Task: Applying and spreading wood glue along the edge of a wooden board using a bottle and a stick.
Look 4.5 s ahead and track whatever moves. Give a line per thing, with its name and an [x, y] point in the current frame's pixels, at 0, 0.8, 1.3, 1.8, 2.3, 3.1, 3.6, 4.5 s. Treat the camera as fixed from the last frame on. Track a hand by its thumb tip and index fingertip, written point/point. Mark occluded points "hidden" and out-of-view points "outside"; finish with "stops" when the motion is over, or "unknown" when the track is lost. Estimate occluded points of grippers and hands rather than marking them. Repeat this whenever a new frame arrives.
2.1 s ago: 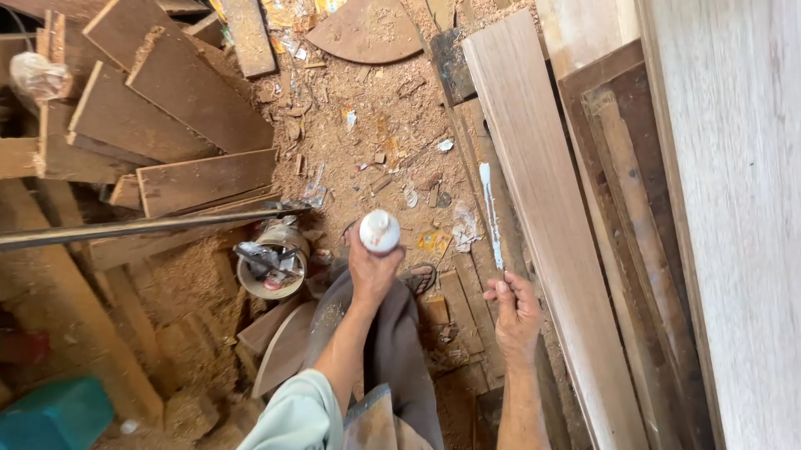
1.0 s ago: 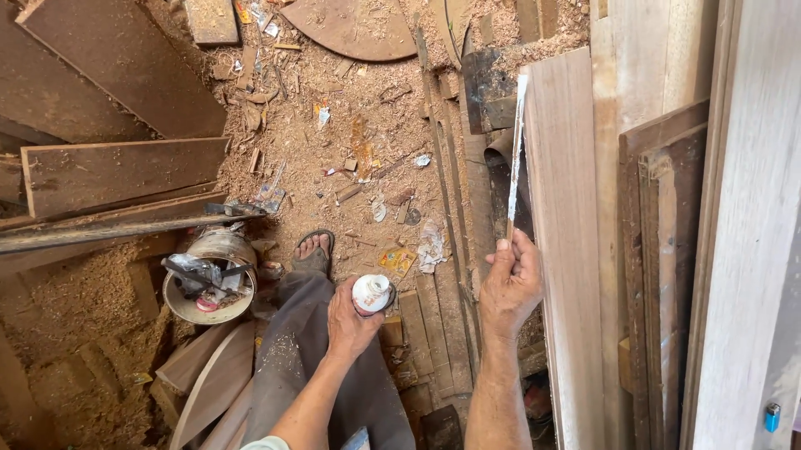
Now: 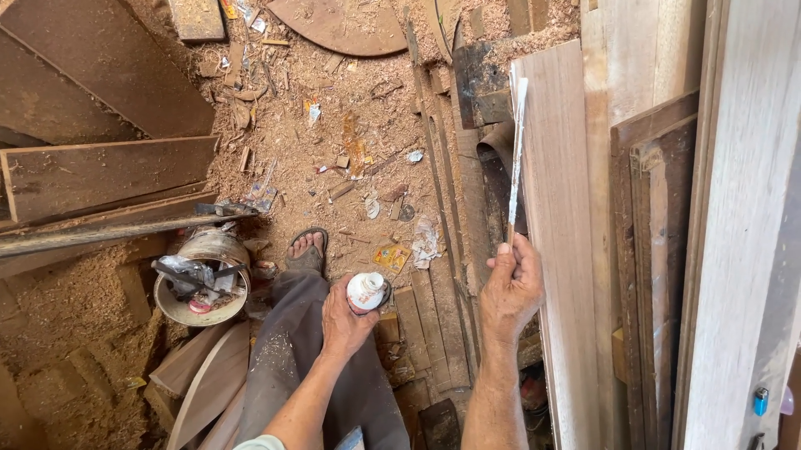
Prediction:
thin glue-coated stick: [516, 165] [510, 173] [513, 184] [510, 194] [511, 210] [510, 223] [506, 227] [500, 251]
right hand: [508, 247]/[516, 236] [508, 251]/[515, 241] [512, 264]/[518, 254] [508, 273]/[515, 265] [511, 286]/[517, 279] [505, 299]/[516, 289] [505, 303]/[514, 294] [499, 323]/[509, 313]

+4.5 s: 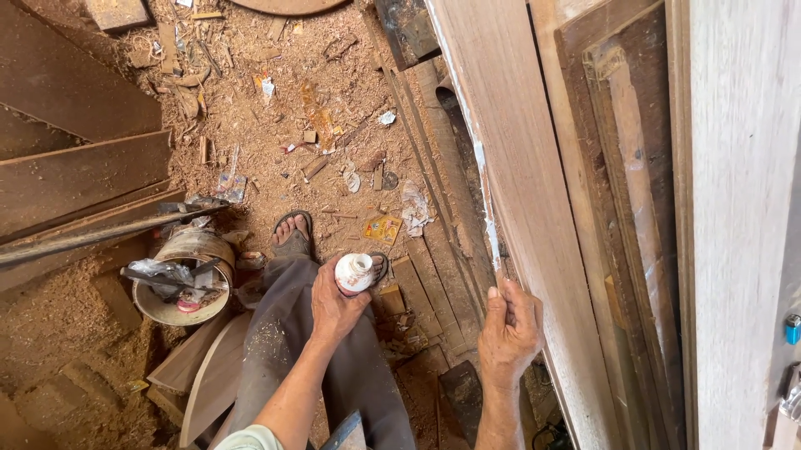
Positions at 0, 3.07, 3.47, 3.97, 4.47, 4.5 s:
white glue bottle: [353, 274] [357, 316] [347, 318] [334, 282] [332, 262] [333, 261]
thin glue-coated stick: [488, 215] [410, 359] [401, 354] [416, 340] [425, 310] [425, 307]
left hand: [365, 296]/[341, 257] [345, 334]/[374, 306] [336, 339]/[372, 300] [322, 306]/[361, 265] [329, 286]/[336, 237] [330, 285]/[334, 236]
right hand: [494, 293]/[504, 281] [421, 362]/[411, 351] [415, 365]/[409, 362] [454, 379]/[450, 369] [460, 367]/[459, 354] [459, 366]/[458, 351]

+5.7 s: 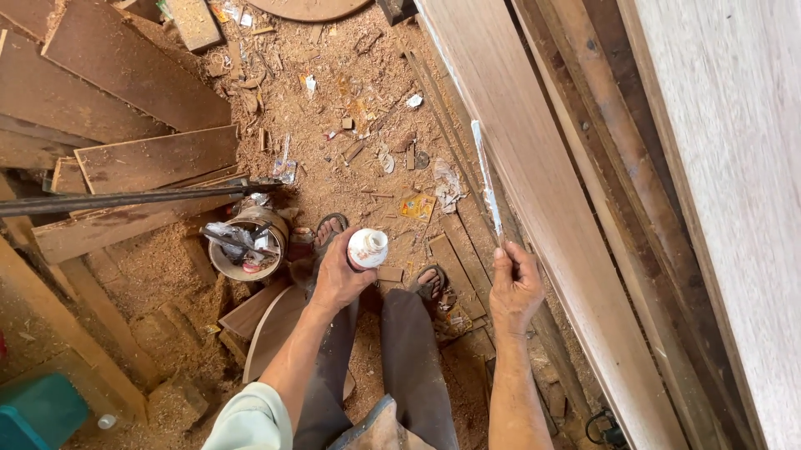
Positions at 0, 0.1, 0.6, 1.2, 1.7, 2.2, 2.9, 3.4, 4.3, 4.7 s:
white glue bottle: [365, 250] [364, 249] [359, 249] [361, 249] [366, 252] [368, 254] [369, 257] [372, 258] [384, 254] [403, 299]
thin glue-coated stick: [487, 184] [489, 181] [487, 170] [482, 157] [492, 183] [492, 193] [498, 199] [499, 207] [467, 316] [454, 330]
left hand: [373, 274]/[358, 231] [372, 274]/[357, 231] [368, 272]/[352, 231] [369, 273]/[353, 231] [373, 277]/[359, 234] [375, 280]/[361, 235] [376, 281]/[363, 237] [377, 283]/[364, 238] [392, 273]/[394, 231] [392, 322]/[424, 281]
right hand: [500, 252]/[505, 248] [501, 251]/[506, 246] [499, 241]/[502, 235] [502, 230]/[505, 224] [509, 252]/[512, 248] [512, 260]/[515, 257] [514, 267]/[514, 261] [520, 275]/[519, 268] [523, 370]/[517, 358] [472, 339]/[468, 330]

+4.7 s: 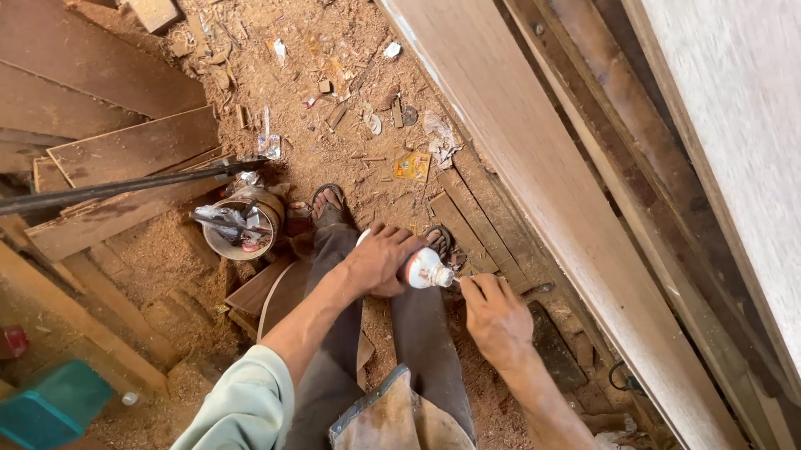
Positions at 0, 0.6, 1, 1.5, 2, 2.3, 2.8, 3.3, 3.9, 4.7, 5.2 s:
white glue bottle: [403, 259] [404, 271] [399, 273] [389, 229] [385, 206] [387, 203] [380, 212] [378, 211] [376, 213] [394, 225] [398, 226]
thin glue-coated stick: [456, 280] [456, 295] [455, 312] [472, 282] [480, 247] [487, 210] [494, 188] [486, 171] [485, 178] [500, 193] [508, 211]
left hand: [394, 282]/[422, 238] [392, 295]/[423, 256] [388, 288]/[416, 259] [377, 249]/[397, 206] [385, 233]/[386, 182] [392, 230]/[386, 178] [385, 236]/[379, 186] [380, 237]/[375, 187] [379, 240]/[374, 190] [398, 251]/[393, 200] [401, 252]/[398, 203]
right hand: [474, 287]/[470, 278] [471, 309]/[467, 295] [474, 321]/[463, 317] [523, 325]/[522, 318] [517, 307]/[518, 294] [513, 272]/[516, 267] [516, 254]/[519, 252] [509, 238]/[513, 234] [515, 245]/[516, 240] [527, 259]/[531, 255] [534, 276]/[537, 271]

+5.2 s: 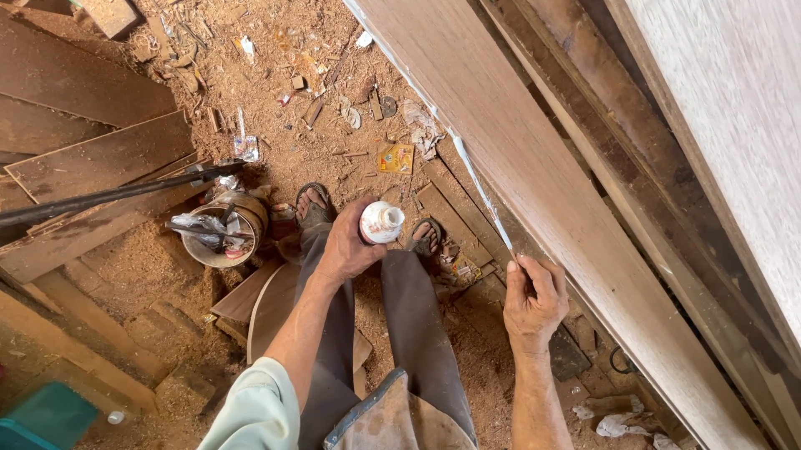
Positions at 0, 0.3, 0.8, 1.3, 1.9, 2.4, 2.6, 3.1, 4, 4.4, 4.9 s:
white glue bottle: [378, 224] [383, 224] [385, 229] [379, 228] [378, 229] [388, 233] [395, 237] [401, 240] [402, 242] [405, 246] [408, 248]
thin glue-coated stick: [486, 200] [493, 209] [496, 214] [484, 186] [485, 191] [502, 224] [508, 235] [507, 239] [502, 245] [508, 240] [510, 250]
left hand: [383, 250]/[376, 200] [387, 251]/[380, 201] [388, 255]/[383, 205] [386, 255]/[379, 205] [386, 255]/[376, 204] [394, 259]/[388, 210] [400, 261]/[396, 212] [406, 266]/[402, 215] [405, 270]/[402, 220] [409, 271]/[406, 221] [412, 272]/[410, 224]
right hand: [517, 262]/[519, 258] [523, 270]/[527, 267] [526, 275]/[531, 272] [516, 252]/[521, 249] [517, 257]/[522, 253] [530, 285]/[536, 283] [535, 293]/[541, 291] [536, 298]/[542, 296] [533, 305]/[537, 302] [537, 303]/[541, 298] [537, 310]/[543, 307]

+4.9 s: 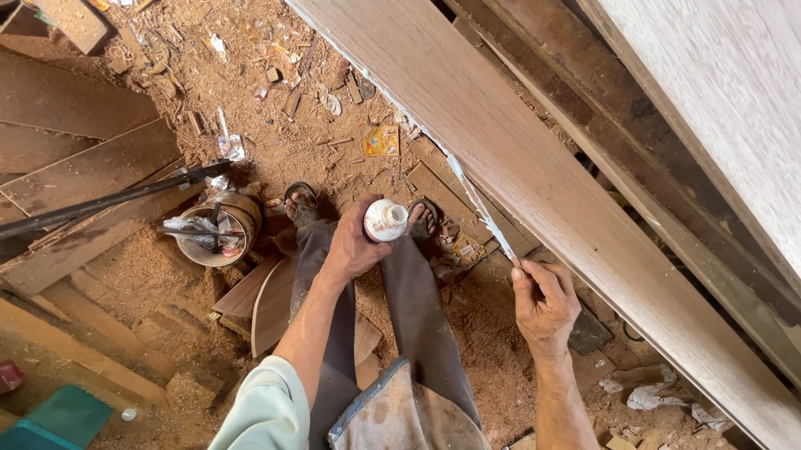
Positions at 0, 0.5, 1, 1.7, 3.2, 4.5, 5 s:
white glue bottle: [383, 221] [386, 222] [393, 223] [387, 224] [414, 220] [453, 285] [417, 243]
thin glue-coated stick: [484, 210] [488, 213] [495, 222] [471, 226] [479, 282] [499, 328] [490, 299]
left hand: [390, 246]/[381, 197] [392, 248]/[385, 199] [399, 248]/[392, 199] [398, 245]/[384, 200] [411, 237]/[423, 195] [437, 302]/[471, 280] [401, 261]/[439, 227]
right hand: [518, 268]/[524, 264] [523, 270]/[527, 267] [534, 280]/[538, 278] [511, 281]/[515, 273] [521, 334]/[525, 322] [504, 340]/[503, 332] [527, 334]/[524, 327]

